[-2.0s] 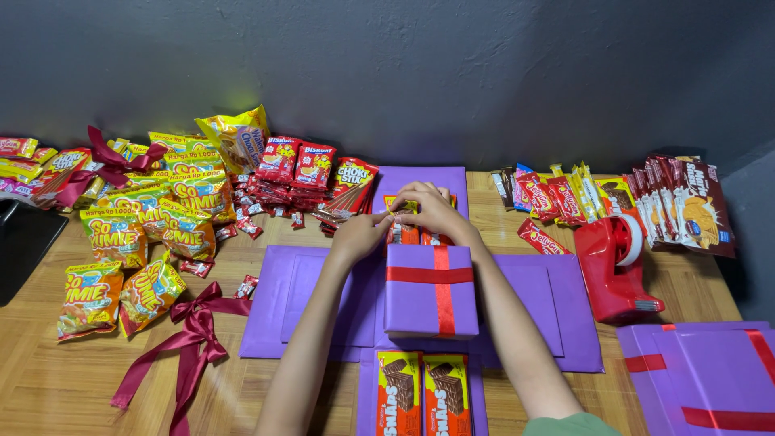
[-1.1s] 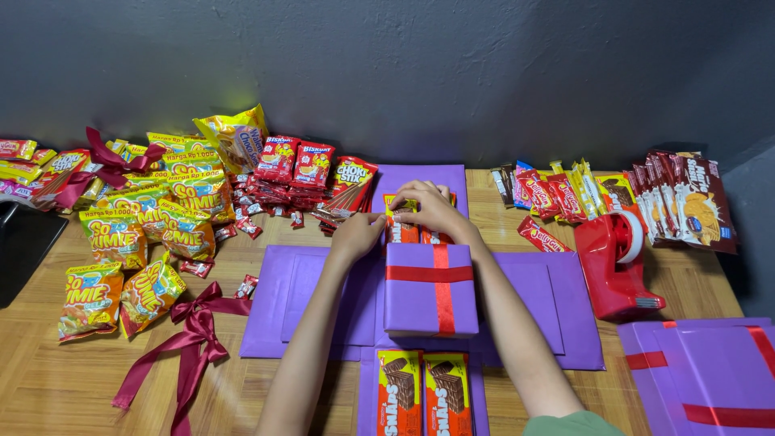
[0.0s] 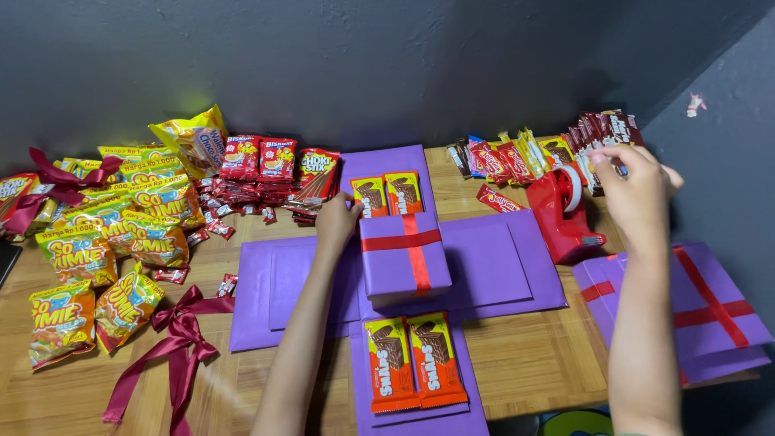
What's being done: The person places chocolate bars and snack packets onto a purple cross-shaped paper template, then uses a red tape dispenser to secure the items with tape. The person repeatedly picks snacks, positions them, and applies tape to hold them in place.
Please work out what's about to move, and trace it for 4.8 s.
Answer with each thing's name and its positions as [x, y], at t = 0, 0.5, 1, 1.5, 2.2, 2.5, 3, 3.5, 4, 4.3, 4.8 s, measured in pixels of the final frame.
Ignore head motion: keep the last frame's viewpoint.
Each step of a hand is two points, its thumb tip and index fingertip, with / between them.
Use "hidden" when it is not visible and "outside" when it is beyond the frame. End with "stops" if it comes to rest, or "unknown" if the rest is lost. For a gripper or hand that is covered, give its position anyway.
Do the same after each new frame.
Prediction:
piece of clear tape: hidden hidden hidden [596, 243] [601, 225] [464, 184] [357, 194] [359, 201] [372, 174] [385, 175] [384, 193]
left hand: [360, 205]/[351, 201] [362, 204]/[352, 202] [362, 203]/[353, 201] [363, 203]/[353, 202] [360, 206]/[346, 201] [351, 190]/[353, 195] [355, 202]/[354, 191] [362, 212]/[356, 205] [342, 199]/[337, 201] [328, 210]/[342, 211] [333, 214]/[352, 225]
right hand: [596, 155]/[591, 156] [590, 231]/[587, 236] [589, 225]/[588, 224] [600, 248]/[599, 248] [606, 224]/[603, 227] [497, 168]/[464, 190] [381, 182]/[363, 196] [371, 191]/[364, 212] [383, 175]/[373, 178] [403, 158]/[385, 171] [398, 174]/[384, 191]

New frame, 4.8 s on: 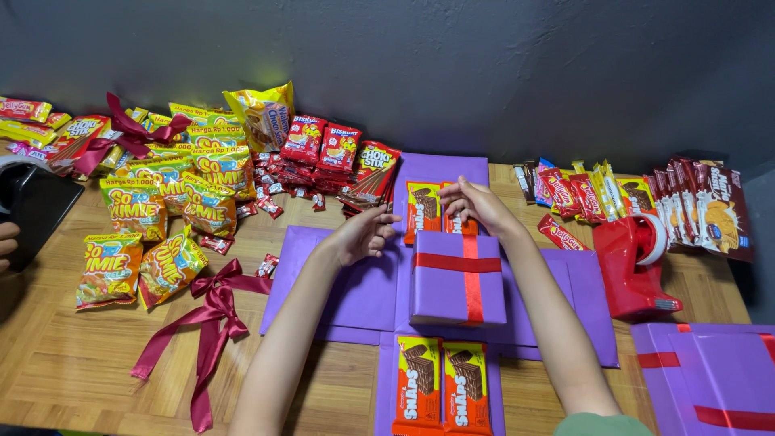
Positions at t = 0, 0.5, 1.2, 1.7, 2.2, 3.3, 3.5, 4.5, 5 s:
piece of clear tape: [441, 194] [433, 202] [417, 210] hidden hidden hidden hidden hidden hidden
left hand: [387, 205]/[402, 219] [386, 210]/[399, 223] [389, 208]/[403, 223] [385, 206]/[400, 223] [381, 200]/[396, 213] [380, 207]/[398, 223] [381, 205]/[395, 224] [392, 253]/[393, 227] [395, 256]/[398, 229]
right hand: [460, 177]/[440, 192] [441, 205]/[434, 202] [422, 217]/[414, 206] [422, 218]/[412, 211] [421, 217]/[412, 205] [426, 219]/[411, 222] stops

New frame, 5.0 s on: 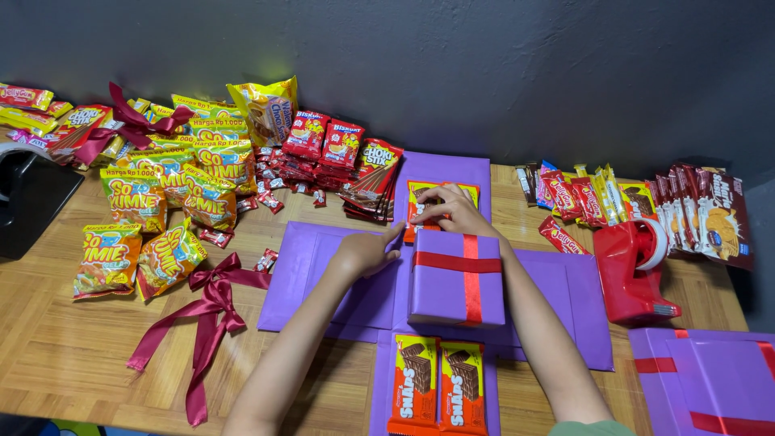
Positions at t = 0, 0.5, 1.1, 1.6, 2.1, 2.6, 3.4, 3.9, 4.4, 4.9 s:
red Choki Stix packet: [374, 170] [374, 170] [374, 170] [374, 170] [374, 170] [374, 170] [374, 170] [375, 160] [379, 153] [494, 209]
left hand: [398, 255]/[402, 228] [399, 251]/[402, 230] [402, 237]/[407, 227] [409, 243]/[427, 216] [412, 242]/[428, 213] [395, 220]/[399, 217] [388, 192]/[391, 161] [368, 187]/[369, 173] [373, 168]/[375, 158] [453, 213]/[463, 208]
right hand: [429, 219]/[415, 221] [430, 218]/[414, 221] [504, 167]/[493, 156] [442, 228]/[434, 193] [454, 214]/[446, 183] [472, 254]/[463, 224] [481, 242]/[480, 205] [480, 242]/[481, 204] [475, 234]/[467, 203] [507, 210]/[526, 186]

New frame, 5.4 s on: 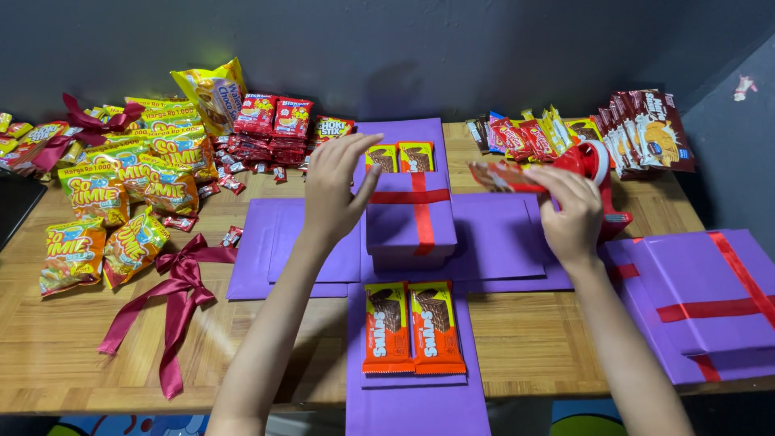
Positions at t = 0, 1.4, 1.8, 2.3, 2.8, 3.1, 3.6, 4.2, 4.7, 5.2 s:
red Choki Stix packet: [521, 179] [489, 252] [491, 252] [497, 251] [497, 251] [497, 251] [500, 254] stops
red Choki Stix packet: [329, 136] [331, 154] [331, 154] [489, 195] [520, 199] [486, 212] [491, 214] stops
left hand: [378, 164]/[381, 137] [329, 189]/[330, 168] [330, 171]/[330, 160] [453, 206]/[467, 202] [522, 312]/[533, 286] [508, 320]/[497, 272] [506, 321]/[494, 267] [504, 321]/[504, 279] stops
right hand: [542, 188]/[524, 175] [487, 267]/[482, 250] [488, 268]/[482, 250] [510, 240]/[544, 227] [557, 207]/[541, 199] [510, 233]/[496, 225] [543, 218]/[521, 208] [521, 232]/[505, 227] [512, 230]/[503, 216] [501, 245]/[484, 230]

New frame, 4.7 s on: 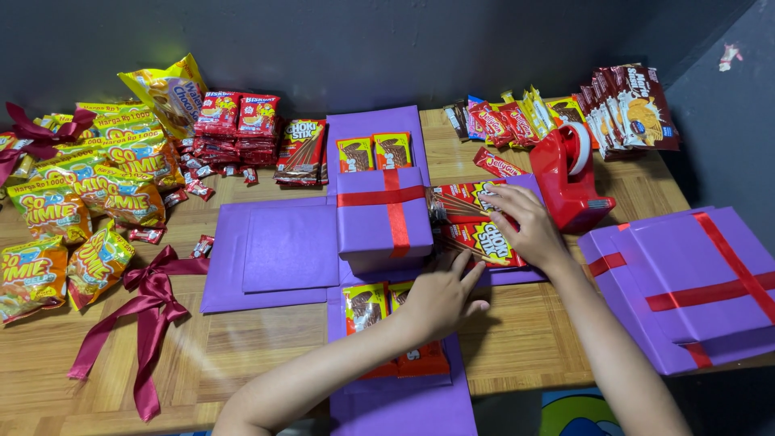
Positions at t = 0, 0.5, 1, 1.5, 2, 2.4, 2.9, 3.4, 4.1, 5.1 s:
right hand: [490, 213]/[481, 199] [479, 229]/[462, 214] [534, 187]/[519, 170] [493, 212]/[482, 203] [499, 215]/[481, 205] [487, 216]/[475, 209] [500, 208]/[500, 191] [497, 206]/[496, 191] [485, 212]/[478, 203] [483, 221]/[478, 208]

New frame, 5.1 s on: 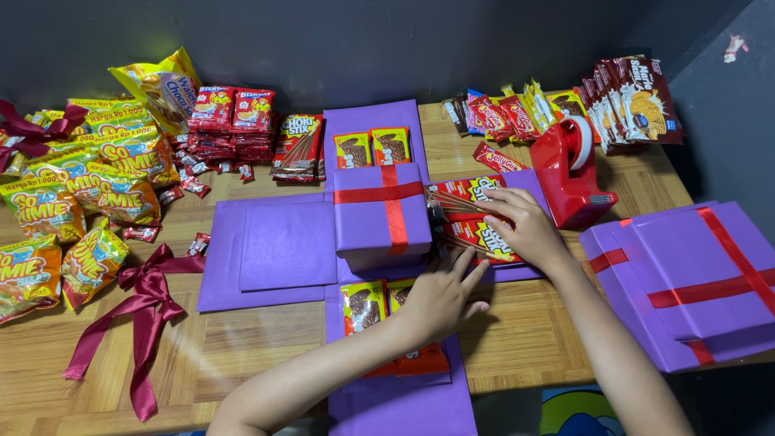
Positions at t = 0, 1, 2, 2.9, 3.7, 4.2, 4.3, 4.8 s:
piece of clear tape: hidden hidden [604, 193] [598, 191] [498, 251] [494, 253] [496, 252] [496, 200]
left hand: [486, 306]/[486, 263] [490, 300]/[481, 258] [489, 299]/[482, 258] [496, 302]/[490, 251] [494, 261]/[491, 260] [493, 265]/[490, 263] [495, 267]/[493, 263] [501, 300]/[501, 295]
right hand: [484, 218]/[479, 205] [613, 177]/[605, 169] [609, 192]/[606, 191] [616, 190]/[601, 187] [521, 257]/[502, 241] [512, 240]/[491, 249] [501, 242]/[491, 247] [495, 202]/[496, 202]

